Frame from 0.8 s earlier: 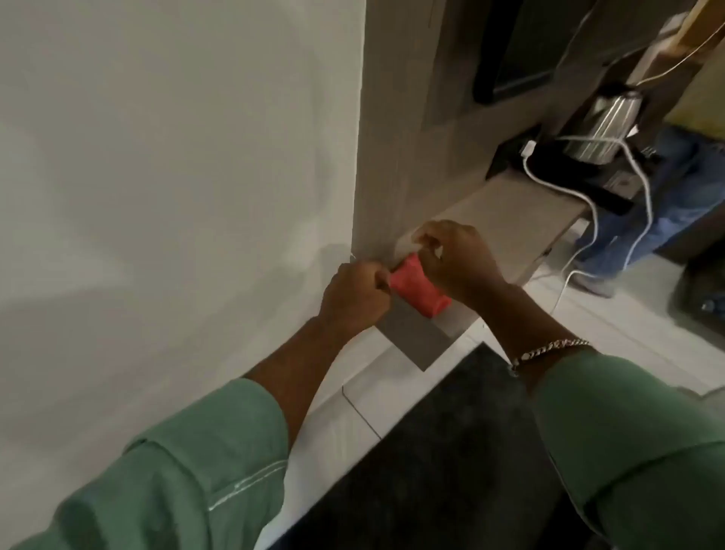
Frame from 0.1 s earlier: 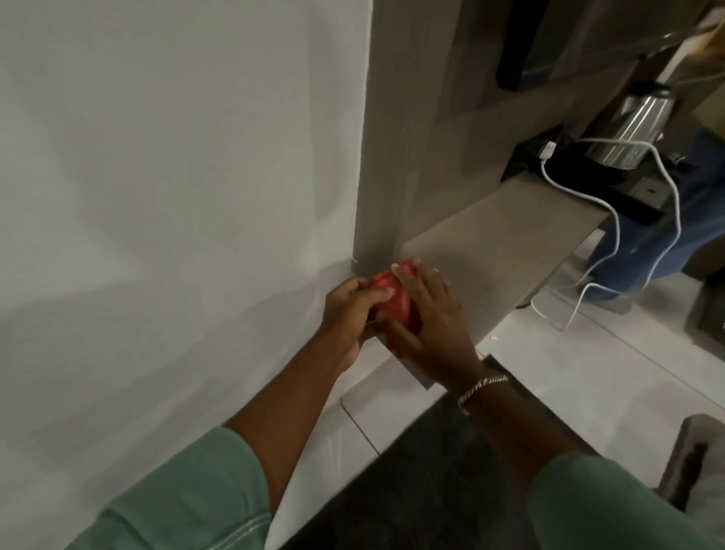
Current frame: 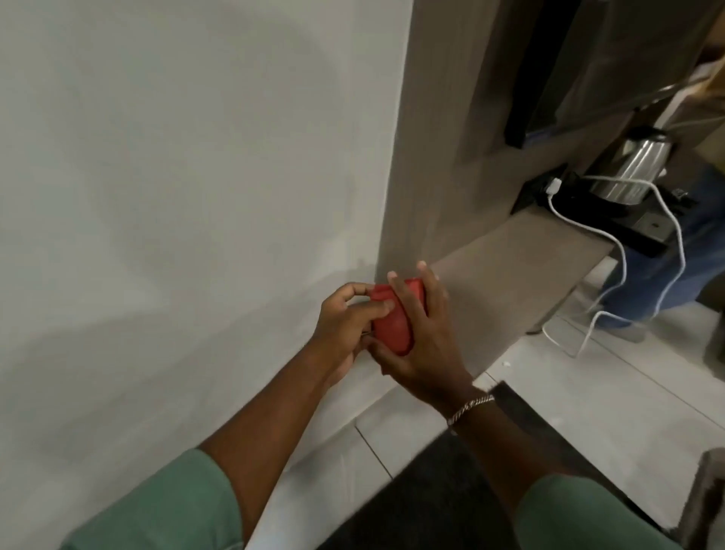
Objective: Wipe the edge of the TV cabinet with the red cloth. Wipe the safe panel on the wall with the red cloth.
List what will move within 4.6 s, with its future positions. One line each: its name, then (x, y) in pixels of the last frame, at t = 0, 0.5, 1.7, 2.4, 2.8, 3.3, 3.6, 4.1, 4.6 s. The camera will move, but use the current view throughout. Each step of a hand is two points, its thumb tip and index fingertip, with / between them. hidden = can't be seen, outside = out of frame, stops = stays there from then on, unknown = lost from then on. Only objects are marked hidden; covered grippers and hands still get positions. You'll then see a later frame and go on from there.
red cloth: (397, 315) outside hidden hidden hidden hidden hidden hidden hidden

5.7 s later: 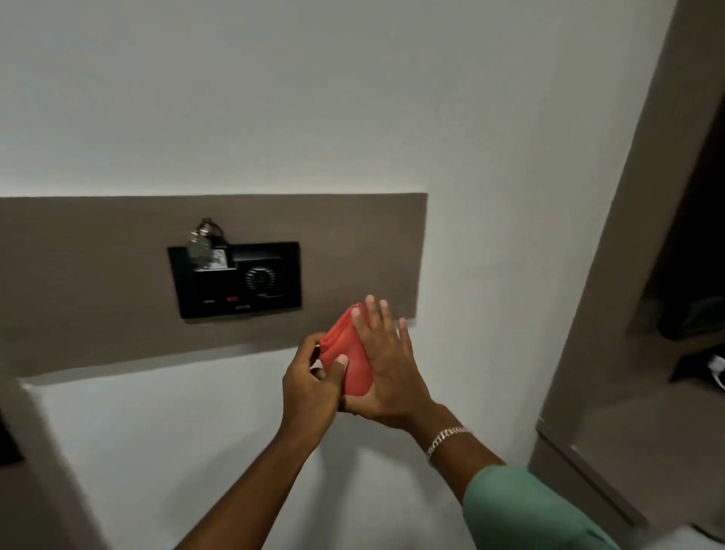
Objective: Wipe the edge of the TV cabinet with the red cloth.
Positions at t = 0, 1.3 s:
red cloth: (349, 352) (603, 420)
left hand: (349, 358)/(347, 343) (567, 394)/(552, 371)
right hand: (335, 397)/(372, 311) (581, 411)/(605, 402)

